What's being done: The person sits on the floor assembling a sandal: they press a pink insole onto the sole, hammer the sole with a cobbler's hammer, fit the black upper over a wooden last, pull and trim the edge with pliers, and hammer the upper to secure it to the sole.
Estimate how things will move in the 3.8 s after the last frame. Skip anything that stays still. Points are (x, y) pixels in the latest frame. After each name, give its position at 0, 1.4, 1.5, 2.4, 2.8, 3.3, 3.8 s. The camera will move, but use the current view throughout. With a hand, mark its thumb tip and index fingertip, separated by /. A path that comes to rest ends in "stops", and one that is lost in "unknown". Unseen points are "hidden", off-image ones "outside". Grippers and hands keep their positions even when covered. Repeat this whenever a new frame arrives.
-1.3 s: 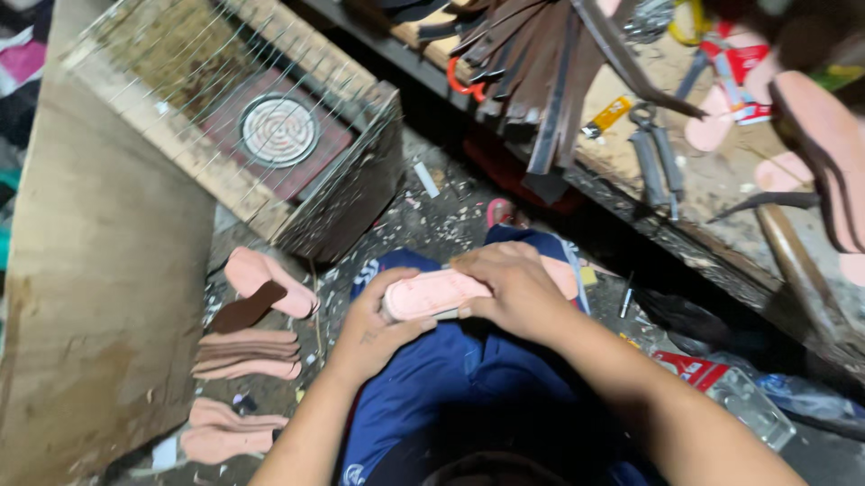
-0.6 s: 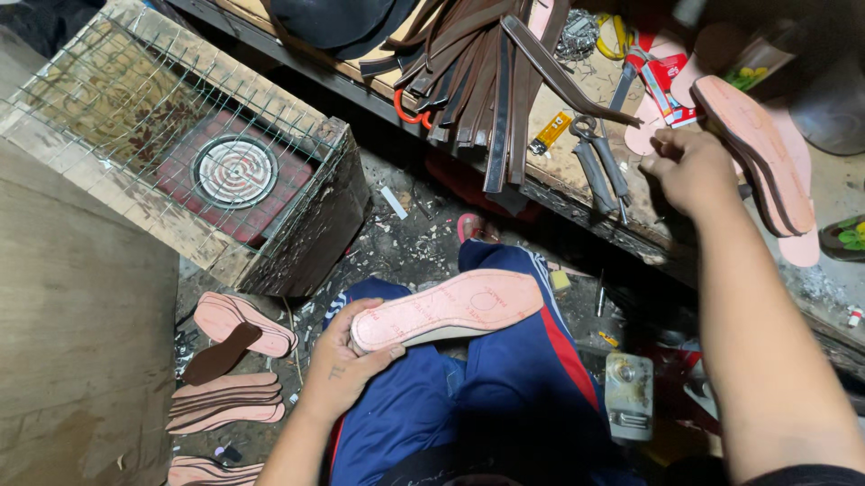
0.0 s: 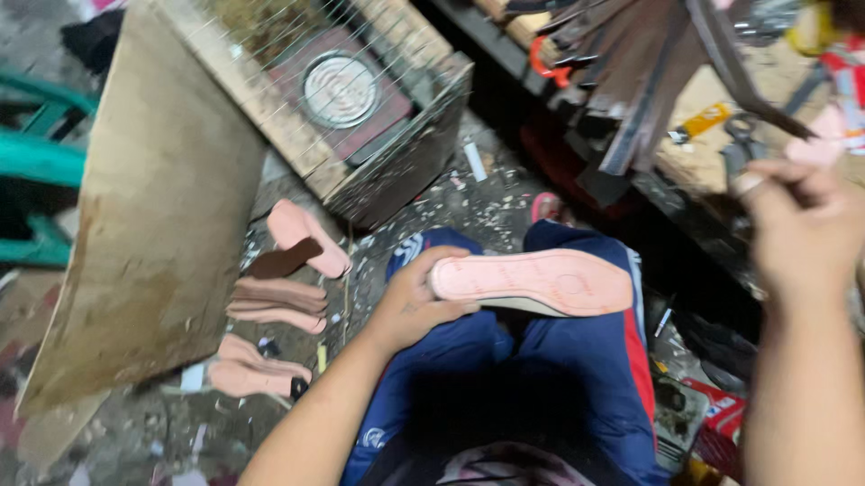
wooden shoe last with pink insole: (531, 283) (537, 286) (537, 284) (542, 277) (524, 275) (519, 268) (521, 268)
cobbler's hammer with wooden handle: hidden hidden hidden hidden outside (580, 285) (521, 330)
left hand: (469, 311)/(468, 258) (464, 309)/(465, 261) (465, 308)/(464, 263) (464, 301)/(468, 250) (462, 301)/(461, 248) (467, 293)/(464, 244) (467, 293)/(462, 245)
right hand: (744, 185)/(751, 175) (431, 297)/(435, 287) (426, 297)/(430, 288) (460, 293)/(459, 259) (823, 314)/outside (596, 336)/(604, 306) (522, 344)/(521, 296)

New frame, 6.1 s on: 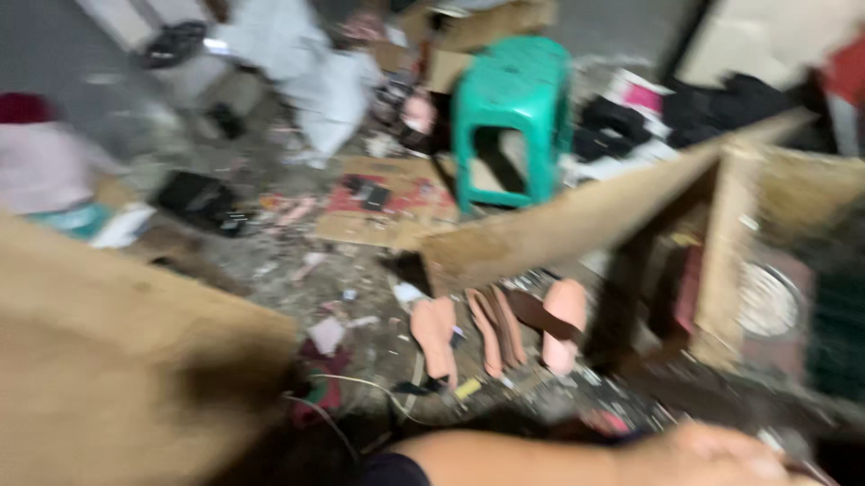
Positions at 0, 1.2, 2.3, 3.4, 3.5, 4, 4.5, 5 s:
left hand: (769, 466)/(780, 474) outside outside outside outside outside outside outside
right hand: (775, 443)/(808, 432) outside outside outside outside outside outside outside

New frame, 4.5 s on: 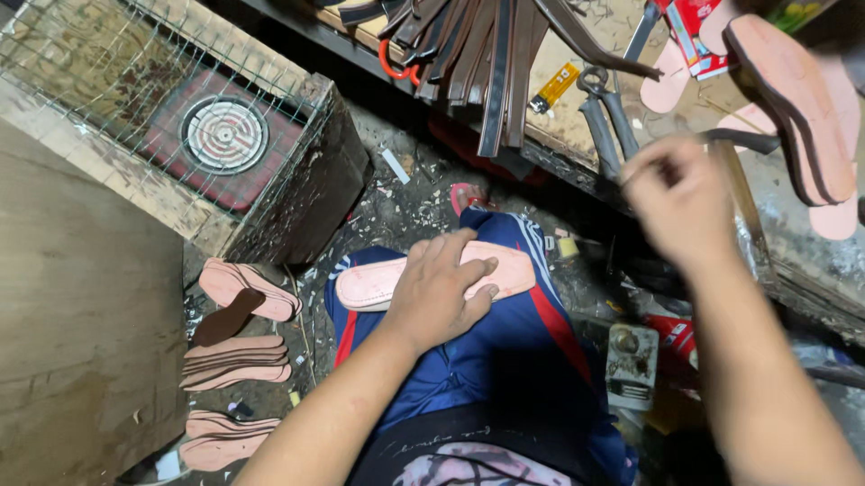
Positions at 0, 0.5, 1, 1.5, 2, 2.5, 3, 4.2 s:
cobbler's hammer with wooden handle: (737, 189) (737, 189) (737, 189) (737, 189) (734, 189) (579, 314) (573, 302) (553, 310)
left hand: (492, 297)/(493, 266) (497, 296)/(492, 270) (494, 293)/(489, 265) (495, 281)/(496, 270) (497, 280)/(495, 275) (495, 280)/(495, 273) (500, 283)/(494, 277) (504, 314)/(494, 265)
right hand: (632, 176)/(636, 173) (518, 275)/(510, 259) (508, 274)/(512, 263) (513, 285)/(505, 275) (716, 232)/(766, 200) (574, 349)/(582, 303) (574, 343)/(593, 293) (556, 350)/(567, 303)

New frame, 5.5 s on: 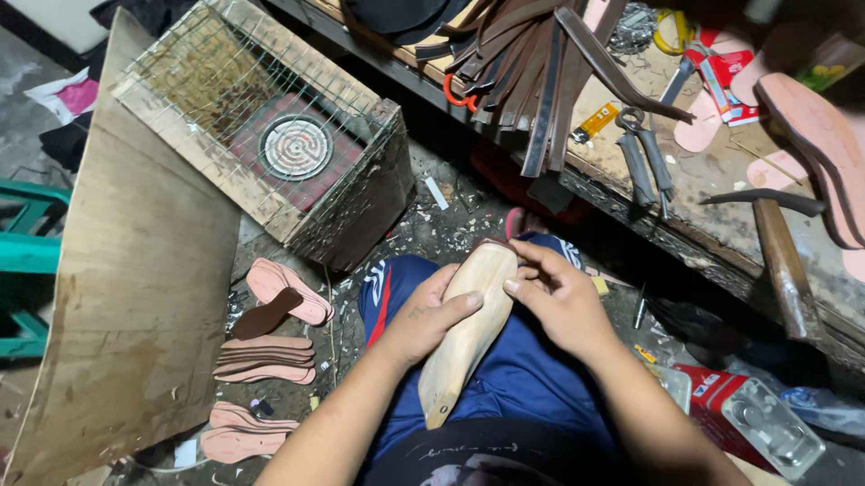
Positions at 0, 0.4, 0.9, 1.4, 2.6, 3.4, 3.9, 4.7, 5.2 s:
wooden shoe last with pink insole: (468, 328) (453, 277) (424, 266) (411, 266) (470, 287) (474, 279) (470, 285) (492, 275) (432, 258)
cobbler's hammer with wooden handle: (780, 254) (780, 254) (780, 254) (777, 233) (594, 312) (479, 325) (451, 340) (722, 262) (774, 255)
left hand: (476, 299)/(484, 276) (427, 265)/(480, 277) (382, 231)/(439, 236) (375, 238)/(427, 231) (429, 326)/(408, 281) (436, 323)/(416, 280) (431, 332)/(411, 286) (485, 305)/(491, 237) (396, 230)/(451, 232)
right hand: (510, 287)/(510, 246) (509, 277)/(509, 246) (497, 316)/(490, 301) (737, 265)/(787, 263) (595, 330)/(581, 311) (502, 343)/(484, 336) (475, 356)/(465, 350) (705, 296)/(748, 274) (750, 281)/(776, 279)

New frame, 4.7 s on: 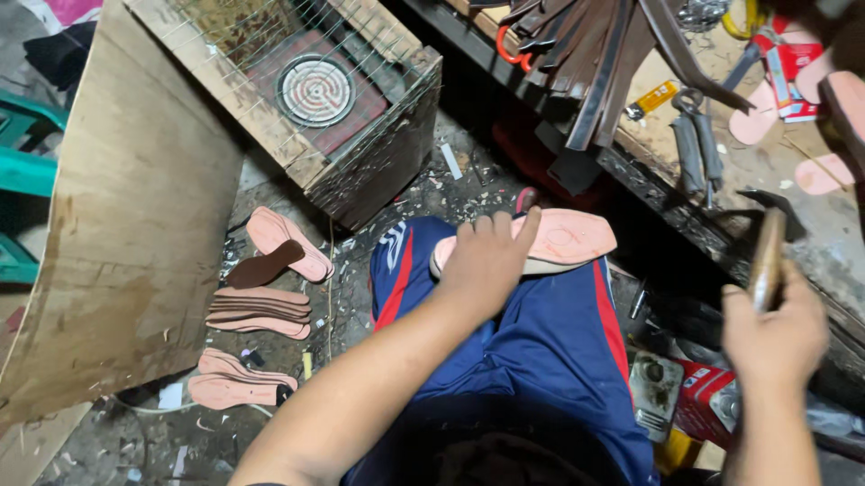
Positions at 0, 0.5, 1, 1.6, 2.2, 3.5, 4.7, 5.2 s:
wooden shoe last with pink insole: (527, 244) (466, 220) (478, 254) (506, 309) (522, 311) (280, 136) (291, 94) (241, 191)
cobbler's hammer with wooden handle: (768, 257) (810, 256) (822, 271) stops
left hand: (514, 275)/(532, 205) (434, 186)/(488, 196) (449, 261)/(504, 256) (464, 330)/(519, 317) (484, 323)/(514, 295) (269, 163)/(276, 163) (273, 128)/(283, 127) (230, 227)/(249, 217)
right hand: (734, 290)/(783, 273) (774, 281)/(799, 281) (630, 301)/(632, 270) (533, 252)/(544, 210) (565, 246)/(577, 221) (599, 235)/(610, 234) outside outside

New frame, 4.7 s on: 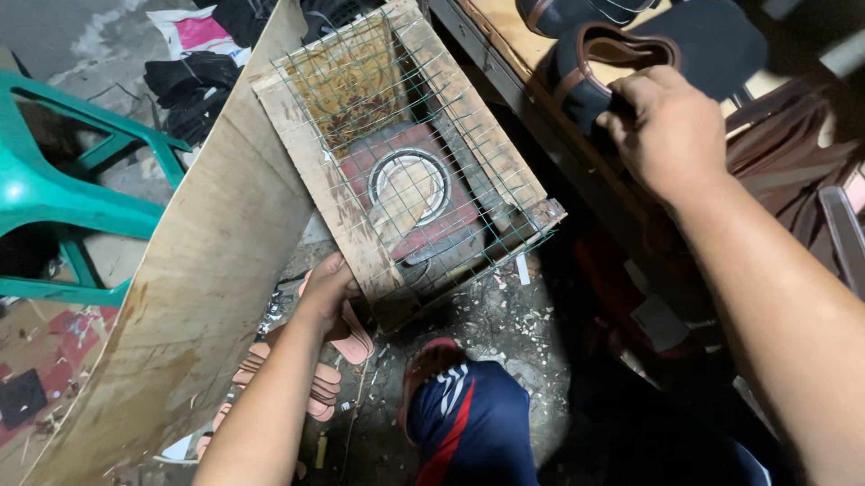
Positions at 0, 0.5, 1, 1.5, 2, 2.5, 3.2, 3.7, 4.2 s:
wooden shoe last with pink insole: (392, 216) (314, 301) (443, 460) outside outside stops
black shoe upper with brown trim: (662, 68) (728, 45) outside outside (658, 476) (587, 409) (448, 445) outside (490, 445)
black shoe upper with brown trim: (665, 51) (775, 23) outside outside outside (638, 457) outside (838, 170) (838, 170)
left hand: (365, 251)/(374, 243) (292, 348)/(314, 331) outside outside outside outside (306, 432)/(334, 456) outside (379, 460)/(387, 397)
right hand: (603, 120)/(617, 91) (775, 98)/(792, 75) outside outside outside outside (864, 258)/outside outside outside/(627, 434)

